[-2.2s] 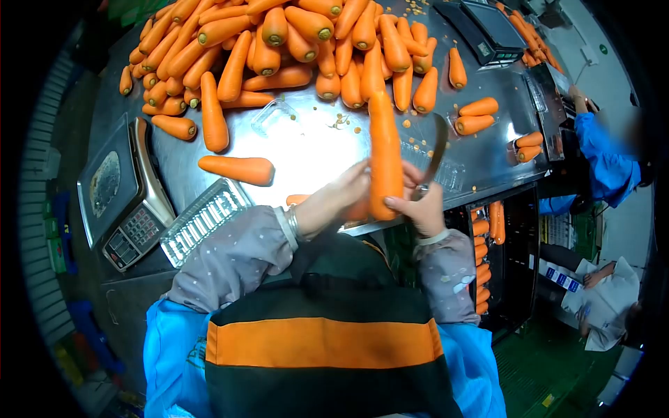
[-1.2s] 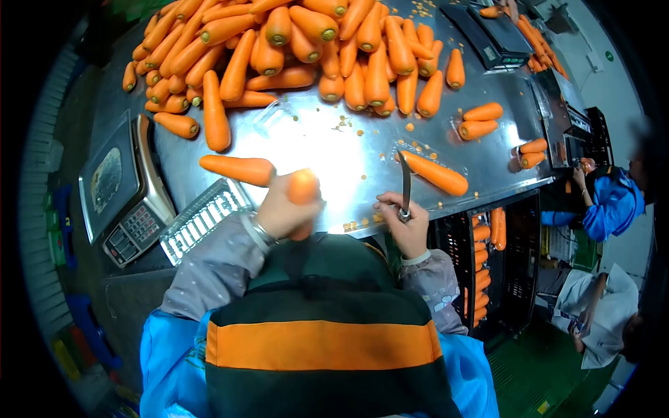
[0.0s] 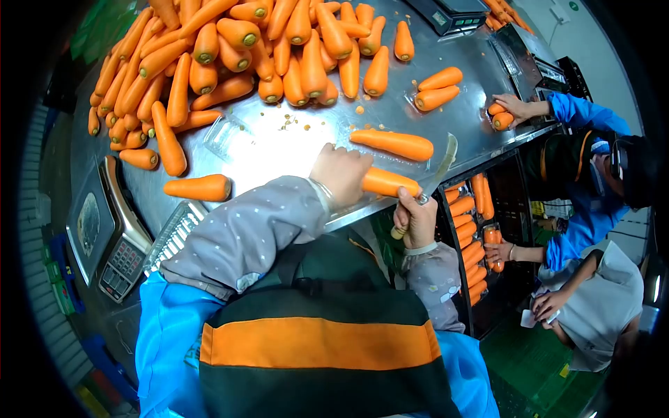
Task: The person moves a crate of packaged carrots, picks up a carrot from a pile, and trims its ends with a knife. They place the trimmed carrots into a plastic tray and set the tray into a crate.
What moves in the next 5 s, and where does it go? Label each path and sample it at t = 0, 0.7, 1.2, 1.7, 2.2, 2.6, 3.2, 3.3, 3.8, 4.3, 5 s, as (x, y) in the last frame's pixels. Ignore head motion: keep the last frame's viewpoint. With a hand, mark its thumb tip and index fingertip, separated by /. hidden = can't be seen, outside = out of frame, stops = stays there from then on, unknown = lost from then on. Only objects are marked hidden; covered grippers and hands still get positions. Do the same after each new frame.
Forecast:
curved knife: (441, 172) (439, 124) (252, 186) (200, 169) (222, 141) (220, 171) (141, 172) (160, 178) (197, 188) (201, 192) (208, 204)
carrot: (393, 144) (398, 136) (363, 140) stops
carrot: (383, 182) (366, 145) (190, 257) (194, 319) hidden hidden hidden hidden hidden hidden hidden
carrot: (199, 188) (199, 188) (199, 188) (199, 188) (199, 188) (229, 209) (98, 240) (90, 240) (91, 252) (91, 252) (80, 248)
clear plastic tray: (392, 155) (385, 143) (377, 145) (368, 146) (358, 148) stops
left hand: (360, 185)/(366, 166) (322, 173)/(304, 140) (197, 260)/(191, 235) (201, 320)/(205, 322) (158, 298)/(154, 291) (232, 251)/(224, 244) (101, 250)/(114, 237) (84, 240)/(104, 236) (73, 314)/(94, 312) (64, 271)/(78, 274) (86, 257)/(74, 249)
right hand: (402, 188)/(398, 191) (420, 156)/(424, 141) (257, 229)/(250, 217) (204, 195)/(194, 171) (222, 173)/(221, 165) (218, 202)/(235, 173) (153, 211)/(157, 198) (175, 215)/(178, 206) (207, 214)/(210, 212) (215, 226)/(216, 222) (228, 232)/(226, 227)

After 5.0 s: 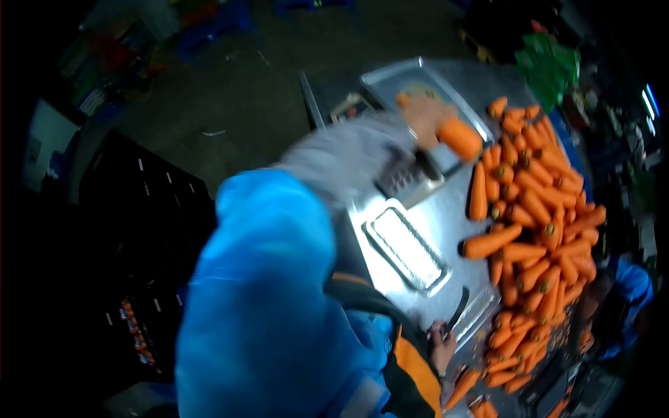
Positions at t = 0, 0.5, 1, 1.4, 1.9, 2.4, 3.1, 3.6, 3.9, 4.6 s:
curved knife: (458, 312) (458, 296) (459, 317) (465, 352) (461, 333) (462, 329) (453, 348) (469, 352) (455, 360) (447, 368)
carrot: (444, 127) (286, 210) hidden hidden hidden hidden hidden hidden hidden hidden
carrot: (491, 241) (491, 241) (491, 241) (502, 239) (477, 158) (442, 137) (444, 139) (484, 276) (448, 337) (443, 343)
left hand: (438, 140)/(450, 124) (296, 205)/(293, 210) (456, 158)/(458, 152) (493, 266)/(493, 239) (458, 177)/(472, 158) (433, 90)/(453, 76) (458, 160)/(466, 145) (477, 291)/(485, 292) (450, 357)/(454, 357) (450, 360)/(456, 359)
right hand: (434, 327)/(437, 324) (437, 310)/(437, 307) (436, 329)/(437, 326) (441, 354)/(444, 352) (438, 340)/(439, 338) (439, 338)/(440, 334) (432, 349)/(430, 342) (454, 356)/(458, 350) (457, 373)/(461, 369) (437, 374)/(443, 369)

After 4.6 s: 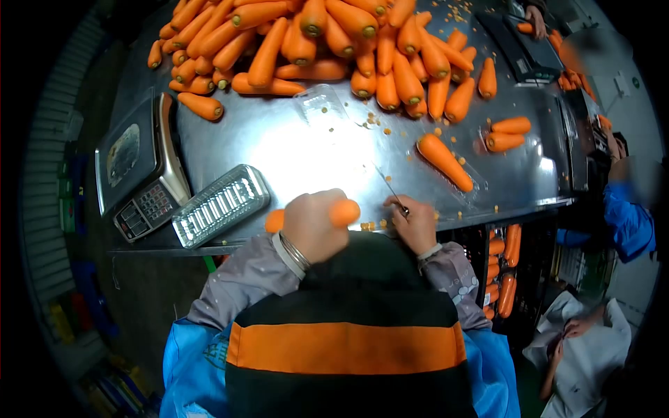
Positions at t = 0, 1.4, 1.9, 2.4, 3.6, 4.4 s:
curved knife: (392, 192) (491, 170) (499, 177) (507, 183) (377, 187) (504, 189)
carrot: (444, 162) (453, 170) (517, 175) (539, 176) stops
carrot: (313, 216) (428, 176) (505, 190) (529, 187) stops
carrot: (459, 100) (459, 100) (459, 100) (468, 95) (346, 205) (456, 219)
clear plastic tray: (447, 166) (443, 175) (511, 183) (533, 183) stops
left hand: (338, 217)/(340, 208) (422, 159)/(394, 141) (501, 199)/(490, 170) (460, 119)/(456, 99) (332, 231)/(337, 206) (315, 151)/(310, 149)
right hand: (395, 209)/(390, 199) (478, 189)/(484, 180) (537, 186)/(547, 181) (491, 199)/(492, 192) (403, 192)/(392, 187) (494, 195)/(475, 186)

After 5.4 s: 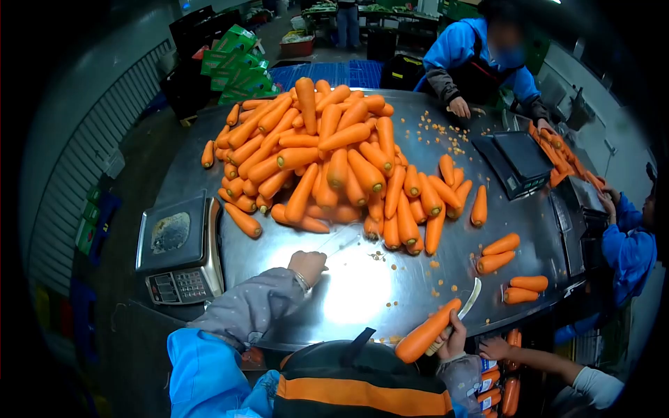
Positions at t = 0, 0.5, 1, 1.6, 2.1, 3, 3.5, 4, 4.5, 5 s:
curved knife: (466, 303) (509, 293) (406, 279) (398, 289) (389, 300) (422, 299) (463, 280) (486, 285) (511, 305) (501, 320)
carrot: (428, 331) (464, 316) (427, 290) (429, 299) (429, 299) (429, 299) (432, 309) (453, 304) (506, 292) (525, 285)
carrot: (407, 218) (407, 218) (407, 218) (413, 230) (349, 301) (371, 309) (422, 295) (435, 294) (492, 285) (514, 277)
carrot: (434, 229) (434, 229) (434, 229) (434, 229) (434, 229) (434, 229) (434, 229) (434, 229) (434, 229) (442, 212)
clear plastic tray: (337, 249) (412, 287) (424, 296) (428, 300) (428, 300) (428, 300) (427, 303) (444, 300) (498, 289) (518, 282)
left hand: (325, 270)/(319, 266) (394, 305)/(394, 301) (382, 316)/(390, 310) (378, 291)/(378, 282) (359, 308)/(362, 297) (385, 315)/(386, 305) (402, 309)/(409, 279) (416, 299)/(404, 303) (476, 299)/(471, 297) (459, 233)/(460, 214)
right hand: (456, 309)/(441, 308) (497, 299)/(482, 291) (416, 301)/(417, 282) (415, 244)/(422, 233) (407, 303)/(399, 300) (397, 312)/(402, 298) (454, 297)/(455, 292) (473, 299)/(482, 293) (497, 316)/(503, 310) (486, 329)/(487, 326)

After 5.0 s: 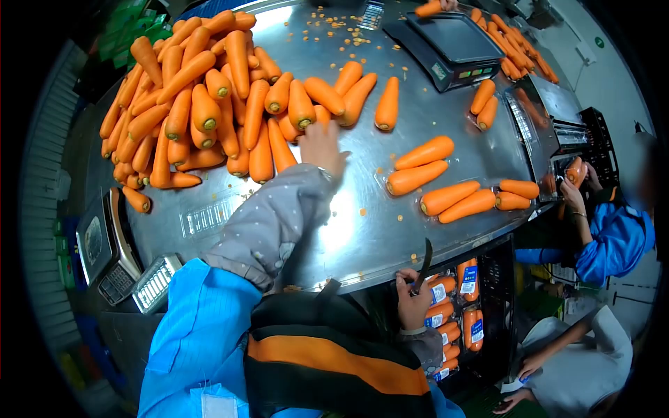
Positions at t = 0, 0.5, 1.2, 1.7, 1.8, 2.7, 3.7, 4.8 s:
curved knife: (423, 265) (398, 254) (245, 288) (267, 269) (295, 265) (271, 280) (226, 230) (353, 248)
carrot: (321, 123) (326, 227) (222, 279) (209, 290) (194, 288) (90, 257) (104, 229) (285, 263)
clear plastic tray: (214, 215) (214, 215) (214, 215) (214, 215) (214, 215) (214, 215) (214, 215) (292, 271)
left hand: (343, 148)/(337, 123) (303, 241)/(318, 230) (229, 289)/(222, 280) (214, 296)/(211, 286) (202, 296)/(199, 284) (118, 245)/(106, 220) (102, 249)/(93, 236) (263, 292)/(263, 258)
right hand: (401, 279)/(402, 274) (376, 272)/(380, 261) (262, 283)/(245, 279) (272, 272)/(269, 267) (288, 266)/(291, 263) (268, 284)/(264, 284) (243, 244)/(238, 230) (335, 258)/(337, 253)

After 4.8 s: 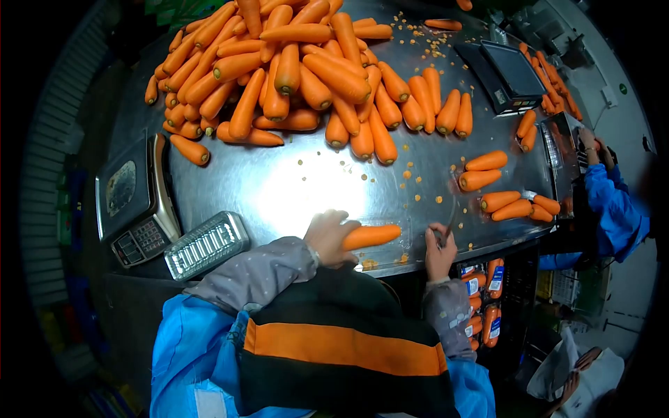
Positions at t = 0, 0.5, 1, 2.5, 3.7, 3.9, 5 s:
curved knife: (447, 225) (414, 206) (428, 225) (379, 230) (400, 219) (444, 208) (471, 241)
carrot: (368, 236) (357, 243) (357, 243) (357, 243) (346, 257) (382, 240) (462, 220)
carrot: hidden hidden hidden (311, 235) (362, 238) (403, 220) (471, 204)
clear plastic tray: (368, 247) (360, 246) (368, 248) (347, 254) (354, 249) (392, 232) (465, 213)
left hand: (353, 260)/(358, 227) (382, 127)/(358, 117) (382, 116)/(368, 123) (313, 245)/(312, 233) (322, 251)/(300, 244) (364, 236)/(336, 223) (360, 184)/(349, 174)
right hand: (429, 232)/(431, 228) (395, 224)/(395, 219) (412, 241)/(411, 238) (385, 226)/(378, 222) (390, 239)/(397, 237) (429, 224)/(431, 224) (453, 253)/(454, 249)

